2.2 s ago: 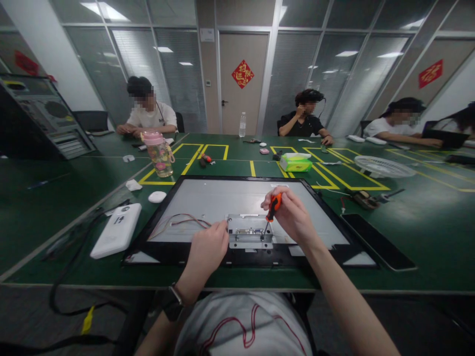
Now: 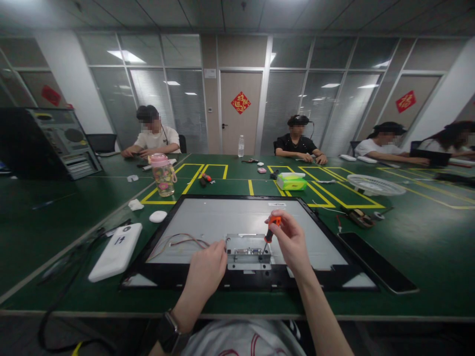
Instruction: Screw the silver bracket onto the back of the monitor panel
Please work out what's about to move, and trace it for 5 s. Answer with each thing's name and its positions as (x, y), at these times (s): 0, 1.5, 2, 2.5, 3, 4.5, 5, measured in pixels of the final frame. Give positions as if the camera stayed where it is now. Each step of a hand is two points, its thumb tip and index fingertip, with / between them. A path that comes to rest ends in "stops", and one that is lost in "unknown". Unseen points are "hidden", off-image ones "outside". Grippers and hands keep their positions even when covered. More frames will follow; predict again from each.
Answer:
right hand: (272, 223)/(272, 215) (277, 219)/(268, 212) (281, 219)/(269, 216) (279, 220)/(271, 215) (275, 221)/(269, 217) (279, 218)/(269, 210) (275, 222)/(270, 215)

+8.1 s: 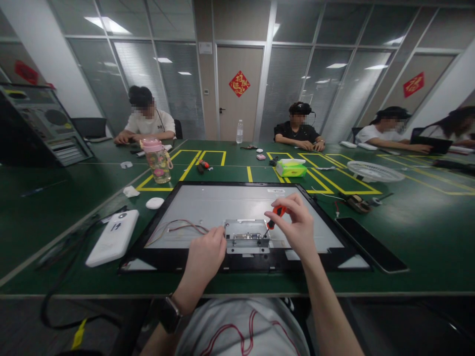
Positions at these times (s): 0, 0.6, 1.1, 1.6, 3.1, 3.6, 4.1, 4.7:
orange and black screwdriver: (272, 222) (271, 221) (266, 223) (269, 219) (241, 221) stops
right hand: (267, 212)/(271, 208) (276, 212)/(273, 206) (272, 213)/(265, 211) (273, 212)/(267, 197) (242, 215)/(240, 211) (253, 208)/(247, 202) (245, 210)/(245, 201) (251, 207)/(248, 206)

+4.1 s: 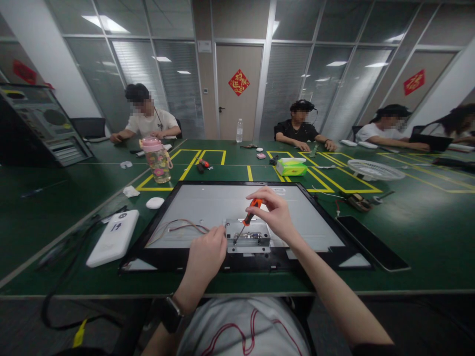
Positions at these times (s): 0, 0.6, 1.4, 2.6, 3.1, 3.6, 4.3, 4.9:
right hand: (246, 209)/(246, 200) (252, 206)/(249, 205) stops

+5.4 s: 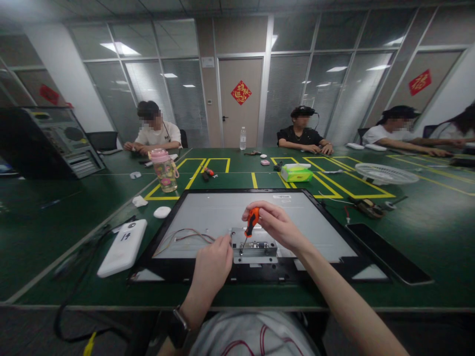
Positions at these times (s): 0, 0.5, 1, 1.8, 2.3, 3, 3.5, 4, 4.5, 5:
right hand: (259, 211)/(248, 209) (259, 210)/(248, 212) (258, 215)/(247, 204) (257, 215)/(247, 208) (260, 217)/(252, 216) (252, 220)/(248, 204) (249, 222)/(248, 209) (250, 224)/(246, 205) (254, 226)/(248, 205) (257, 232)/(247, 208)

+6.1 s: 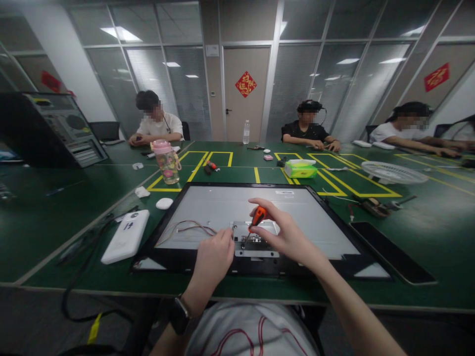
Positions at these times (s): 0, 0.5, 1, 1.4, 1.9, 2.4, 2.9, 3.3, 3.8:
orange and black screwdriver: (254, 224) (255, 223) (279, 217) (290, 222) (280, 226) (283, 225) (284, 226) (285, 226) (281, 224)
right hand: (255, 228)/(250, 203) (256, 223)/(252, 202) (287, 213)/(291, 196) (292, 213)/(301, 197) (284, 221)/(279, 214) (294, 211)/(290, 212) (296, 210)/(289, 210) (299, 212)/(292, 210) (296, 206)/(289, 205)

